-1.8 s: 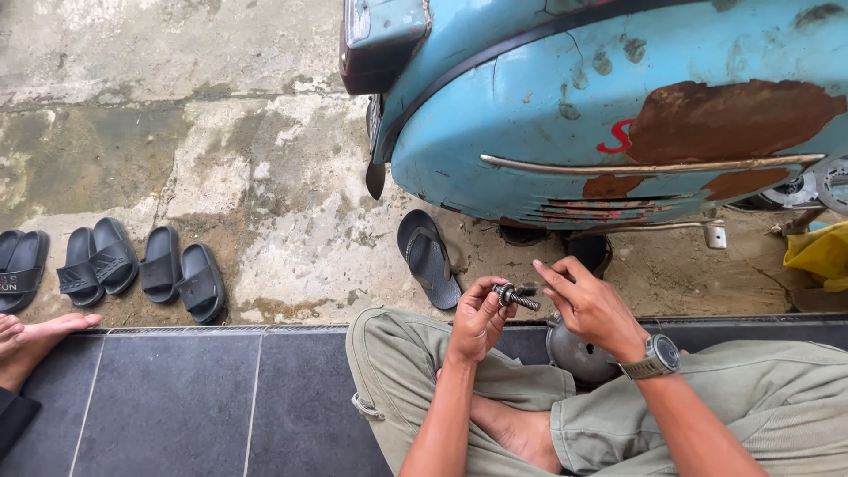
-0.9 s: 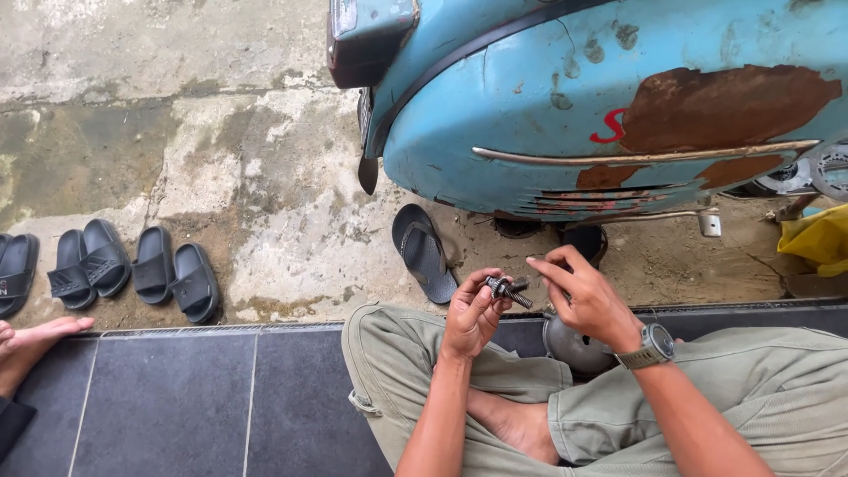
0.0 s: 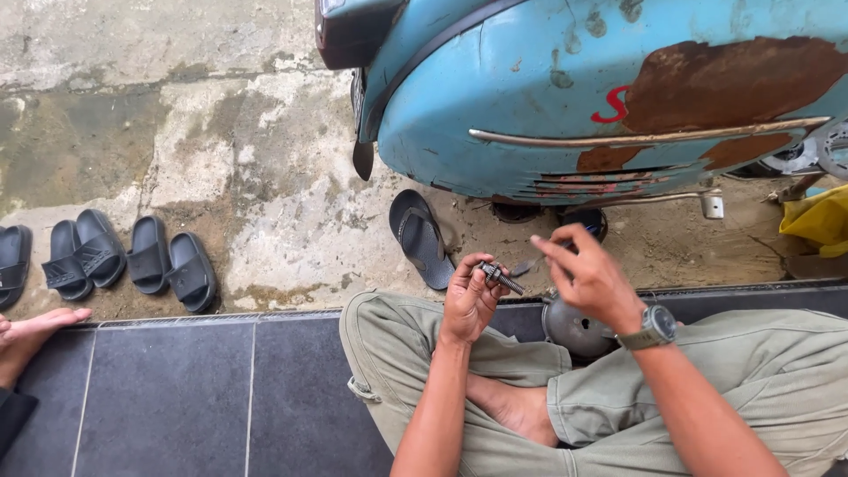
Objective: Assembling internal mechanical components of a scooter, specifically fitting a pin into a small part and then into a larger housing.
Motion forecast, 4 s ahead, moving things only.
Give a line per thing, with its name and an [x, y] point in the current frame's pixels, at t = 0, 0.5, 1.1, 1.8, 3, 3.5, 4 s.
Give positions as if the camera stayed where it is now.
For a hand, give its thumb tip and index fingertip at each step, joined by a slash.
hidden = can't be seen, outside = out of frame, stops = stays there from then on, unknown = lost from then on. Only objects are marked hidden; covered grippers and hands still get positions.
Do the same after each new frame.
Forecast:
blue-handled toothbrush: [546, 253] [538, 264] [535, 263] [538, 260] [537, 262] [548, 250] [561, 267]
right hand: [550, 258]/[537, 246] [540, 268]/[528, 264] [535, 268]/[527, 267] [538, 266]/[528, 264] [539, 264]/[532, 264] [551, 252]/[543, 252] [535, 271]/[524, 259]

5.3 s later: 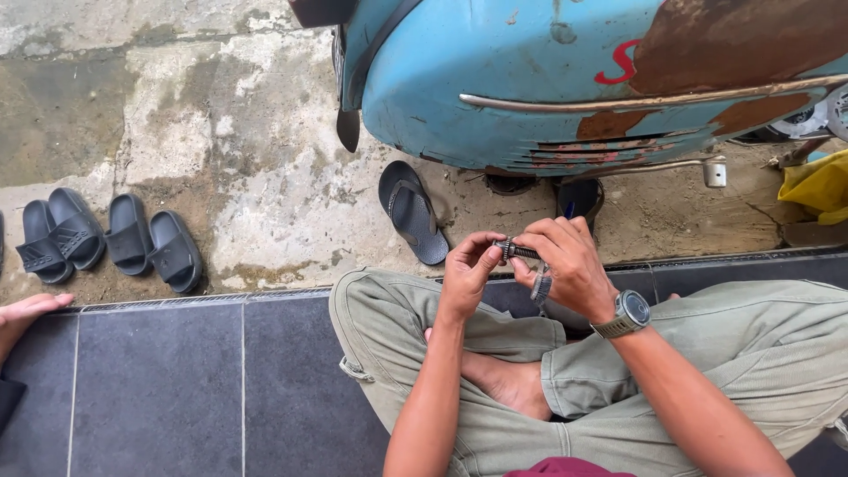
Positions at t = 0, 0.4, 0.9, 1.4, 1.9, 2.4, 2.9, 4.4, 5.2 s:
small metal gear shaft: [510, 249] [510, 248] [504, 240] [505, 249] [506, 254] [504, 255] [502, 255] [490, 263] [484, 262]
blue-handled toothbrush: [547, 266] [550, 260] [567, 227] [550, 245] [548, 240] [547, 242] [545, 242] [546, 232] [548, 231]
left hand: [500, 249]/[502, 238] [498, 248]/[500, 236] [491, 247]/[491, 231] [491, 252]/[491, 236] [491, 255]/[492, 241] [487, 255]/[490, 242] [487, 255]/[492, 242] [473, 248]/[490, 250] [466, 244]/[484, 248]
right hand: [512, 253]/[516, 242] [514, 261]/[515, 237] [560, 241]/[539, 213] [545, 250]/[527, 236] [549, 242]/[533, 235] [544, 242]/[530, 238] [544, 239]/[528, 238] [550, 234]/[531, 239] [556, 229]/[537, 232]

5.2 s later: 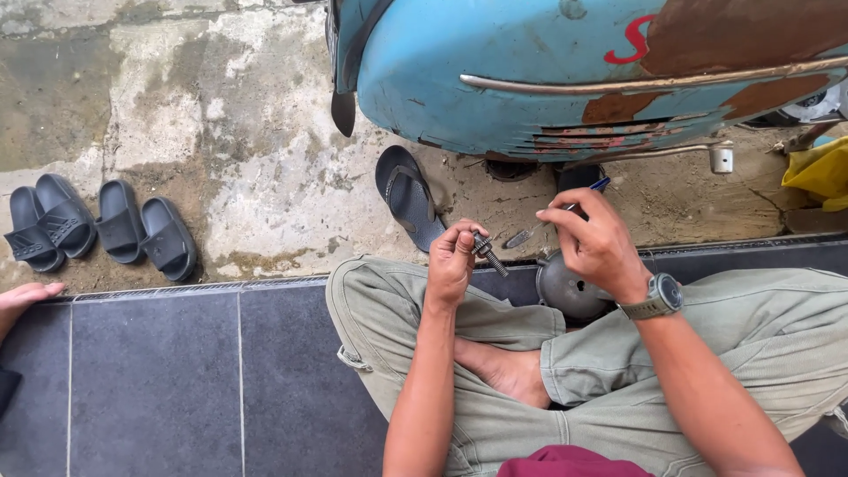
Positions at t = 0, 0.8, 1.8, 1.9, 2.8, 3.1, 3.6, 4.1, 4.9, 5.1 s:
small metal gear shaft: [485, 249] [490, 249] [489, 247] [488, 248] [484, 246] [484, 245] [485, 240] [485, 236] [498, 222] [499, 221]
blue-handled toothbrush: [551, 217] [540, 229] [540, 226] [530, 236] [536, 233] [538, 231] [547, 220] [538, 231] [542, 220] [532, 225]
left hand: [467, 231]/[485, 235] [478, 235]/[493, 239] [476, 232]/[490, 238] [476, 233]/[490, 238] [467, 229]/[484, 233] [466, 231]/[485, 229] [465, 227]/[481, 220] [464, 224]/[478, 217] [482, 230]/[485, 234] [486, 231]/[487, 232]
right hand: [560, 215]/[540, 218] [544, 229]/[527, 230] [547, 228]/[523, 229] [537, 238]/[513, 239] [541, 234]/[523, 236] [545, 231]/[528, 232] [555, 219]/[537, 221] [541, 230]/[526, 231] [543, 219]/[538, 213] [534, 227]/[528, 220]

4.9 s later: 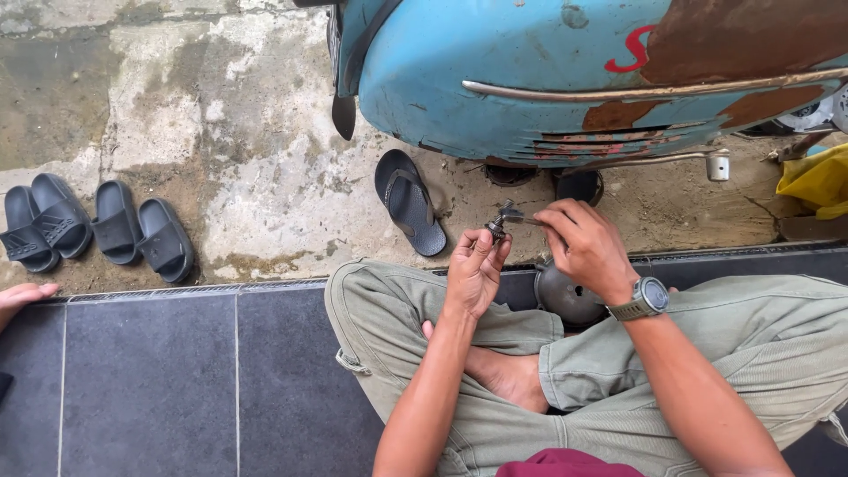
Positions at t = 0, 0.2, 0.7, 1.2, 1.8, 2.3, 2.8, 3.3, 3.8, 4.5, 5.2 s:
small metal gear shaft: [498, 225] [500, 224] [501, 226] [502, 229] [506, 232] [505, 231] [515, 243] [514, 243] [512, 241] [514, 244] [521, 245]
blue-handled toothbrush: [542, 223] [533, 228] [540, 226] [553, 218] [551, 216] [553, 218] [551, 220] [558, 224] [543, 238] [560, 233] [559, 238]
left hand: [482, 233]/[485, 237] [486, 234]/[487, 234] [491, 233]/[487, 218] [491, 237]/[495, 217] [494, 239]/[500, 218] [491, 238]/[499, 213] [505, 248]/[510, 222] [505, 251]/[508, 225] [507, 256]/[507, 231] [513, 258]/[513, 233] [518, 258]/[520, 235]
right hand: [544, 222]/[538, 216] [534, 229]/[528, 223] [539, 224]/[532, 220] [551, 224]/[547, 216] [544, 220]/[536, 211] [545, 218]/[532, 204] [547, 223]/[536, 207] [558, 232]/[545, 216] [547, 247]/[528, 222] [562, 244]/[541, 214] [558, 252]/[543, 222]

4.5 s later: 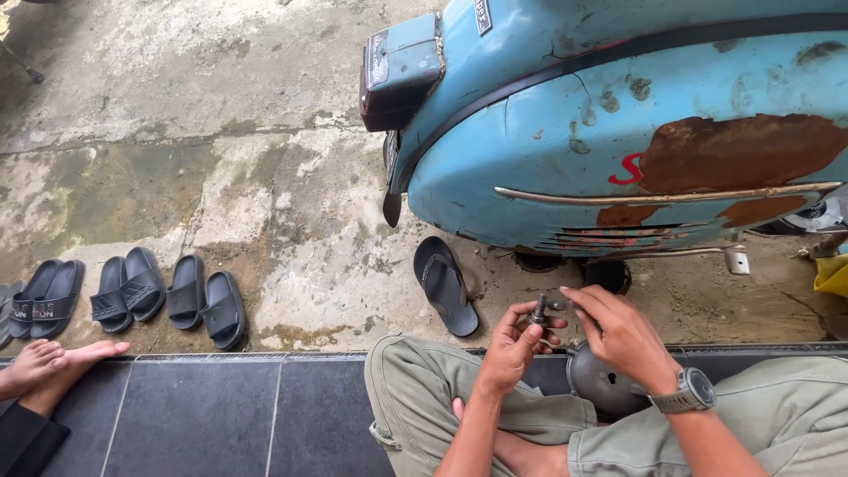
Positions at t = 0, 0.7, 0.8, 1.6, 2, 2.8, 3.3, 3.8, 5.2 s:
right hand: [584, 317]/[563, 289] [580, 325]/[565, 296] [582, 323]/[568, 298] [573, 327]/[561, 306] [572, 325]/[557, 306] [577, 318]/[564, 299] [576, 318]/[561, 300] [576, 321]/[561, 303] [560, 329]/[552, 320]

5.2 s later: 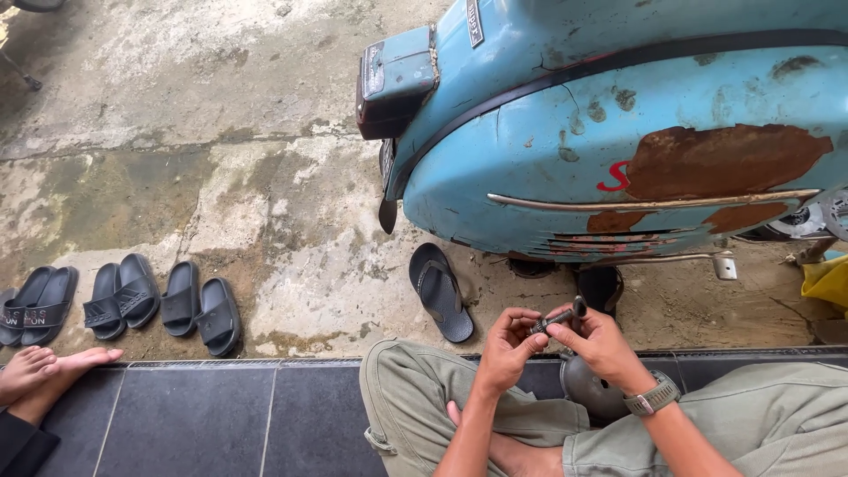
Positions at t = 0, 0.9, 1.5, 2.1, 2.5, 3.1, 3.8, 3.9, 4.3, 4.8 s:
small metal gear shaft: [545, 323] [546, 312] [532, 308] [524, 308] [530, 312] [534, 313] [535, 315] [530, 315] [534, 318] [547, 319]
blue-handled toothbrush: [580, 313] [579, 309] [569, 305] [559, 301] [565, 302] [567, 305] [568, 304] [574, 299] [578, 307] [580, 298]
left hand: [543, 340]/[536, 316] [535, 322]/[535, 309] [526, 321]/[519, 305] [523, 321]/[519, 302] [525, 324]/[524, 303] [530, 326]/[529, 305] [529, 328]/[530, 307] [525, 327]/[526, 306] [527, 329]/[528, 308] [536, 330]/[535, 305]
right hand: [554, 333]/[547, 324] [550, 323]/[550, 314] [563, 308]/[555, 293] [558, 306]/[548, 296] [567, 303]/[559, 298] [560, 308]/[554, 305] [564, 309]/[557, 306] [571, 302]/[566, 298] [572, 307]/[565, 301] [553, 329]/[550, 316]

